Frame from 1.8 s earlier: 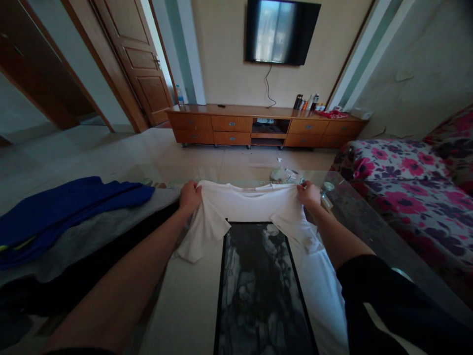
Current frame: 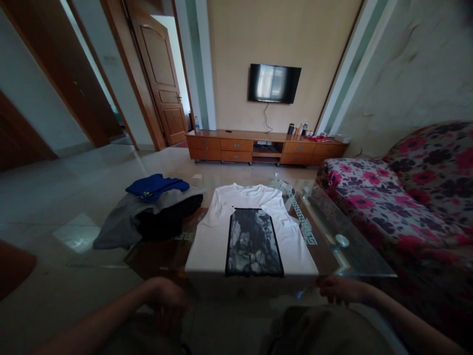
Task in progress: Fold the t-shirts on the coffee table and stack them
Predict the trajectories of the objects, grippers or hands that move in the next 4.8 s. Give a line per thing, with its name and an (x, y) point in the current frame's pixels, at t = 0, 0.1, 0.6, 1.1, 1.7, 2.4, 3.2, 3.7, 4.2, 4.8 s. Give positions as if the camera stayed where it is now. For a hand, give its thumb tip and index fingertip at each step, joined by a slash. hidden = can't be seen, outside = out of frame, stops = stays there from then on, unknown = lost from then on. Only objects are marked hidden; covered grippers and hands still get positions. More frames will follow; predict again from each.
white t-shirt with black graphic print: (251, 239) (251, 239) (253, 243) (253, 262) (254, 269) (254, 260) (253, 257) (252, 256) (250, 254) (249, 236)
left hand: (188, 315)/(180, 321) (189, 310)/(188, 306) (201, 287)/(202, 283) (195, 296)/(200, 289) (177, 317)/(188, 286) (165, 305)/(176, 276) (166, 277)/(166, 271) unknown
right hand: (325, 299)/(323, 299) (320, 298)/(315, 292) (318, 305)/(316, 306) (325, 287)/(317, 290) (355, 321)/(332, 299) (358, 283)/(348, 280) (361, 271)/(349, 262) unknown

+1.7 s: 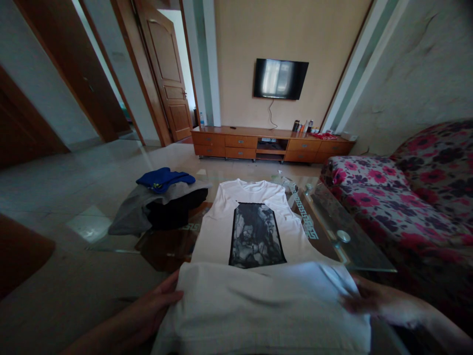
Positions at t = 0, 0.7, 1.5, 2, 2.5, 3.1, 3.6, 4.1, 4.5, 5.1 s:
white t-shirt with black graphic print: (256, 256) (257, 248) (256, 245) (254, 244) (253, 243) (252, 229) (253, 227) (253, 226) (251, 223) (252, 219)
left hand: (186, 294)/(195, 270) (176, 282)/(184, 259) (176, 259)/(176, 254) unknown
right hand: (351, 306)/(331, 287) (356, 271)/(346, 269) (359, 261)/(348, 253) unknown

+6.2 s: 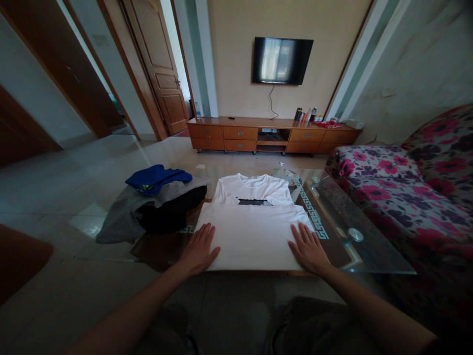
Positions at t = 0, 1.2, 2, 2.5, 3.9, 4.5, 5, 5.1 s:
left hand: (218, 246)/(217, 227) (219, 216)/(216, 204) (232, 214)/(228, 202) (238, 206)/(235, 196) (221, 183)/(218, 179) (222, 180)/(222, 180) (213, 187)/(212, 187) (207, 201)/(206, 200)
right hand: (290, 243)/(293, 227) (285, 214)/(290, 205) (269, 215)/(275, 203) (265, 207)/(272, 198) (288, 185)/(290, 182) (280, 180)/(282, 181) (301, 187)/(303, 188) (310, 201)/(312, 202)

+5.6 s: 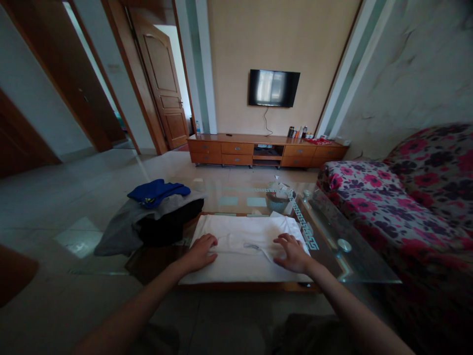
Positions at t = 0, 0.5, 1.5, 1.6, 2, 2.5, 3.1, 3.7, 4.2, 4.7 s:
left hand: (214, 255)/(215, 249) (216, 260)/(220, 257) (215, 255)/(220, 255) (216, 249)/(223, 242) (220, 251)/(224, 243) (238, 237)/(238, 238) (243, 228)/(242, 215) (216, 224)/(208, 213) (218, 223)/(213, 212) (230, 231)/(229, 218)
right hand: (278, 261)/(276, 243) (280, 262)/(274, 254) (288, 241)/(282, 235) (289, 240)/(285, 229) (277, 249)/(279, 238) (262, 235)/(268, 242) (245, 226)/(250, 215) (275, 223)/(284, 216) (273, 222)/(286, 214) (261, 228)/(267, 216)

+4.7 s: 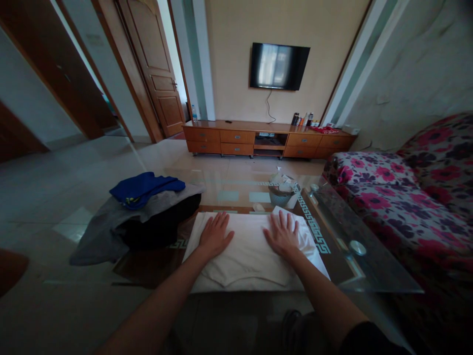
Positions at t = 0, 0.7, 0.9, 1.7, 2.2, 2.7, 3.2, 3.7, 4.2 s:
white t-shirt with black graphic print: (250, 250) (252, 251) (253, 250) (253, 243) (252, 243) (252, 243) (253, 243) (256, 245) (271, 241)
left hand: (232, 232)/(230, 217) (247, 250)/(247, 230) (232, 243)/(230, 227) (224, 251)/(226, 233) (239, 263)/(243, 243) (212, 240)/(207, 225) (205, 240)/(195, 231) (216, 230)/(217, 217) (271, 275)/(272, 282)
right hand: (266, 229)/(273, 215) (251, 242)/(255, 225) (266, 236)/(272, 222) (287, 237)/(302, 226) (263, 249)/(269, 230) (284, 235)/(292, 223) (284, 236)/(292, 223) (263, 229)/(262, 221) (245, 222)/(243, 223)

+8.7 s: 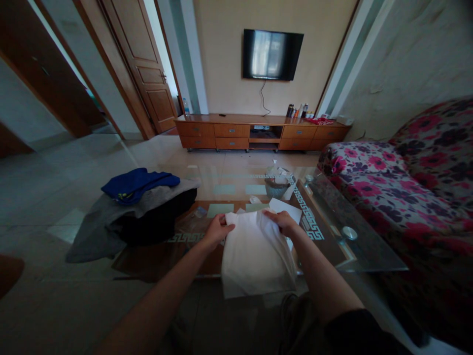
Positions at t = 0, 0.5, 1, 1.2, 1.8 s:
white t-shirt with black graphic print: (256, 252) (253, 247) (240, 205) (240, 222) (238, 229)
left hand: (234, 225)/(230, 215) (234, 213)/(232, 216) (213, 223)/(221, 220) (209, 250)/(217, 249) (243, 252)/(242, 228)
right hand: (264, 212)/(269, 217) (264, 206)/(268, 209) (268, 221)/(266, 216) (271, 247)/(264, 243) (241, 238)/(242, 221)

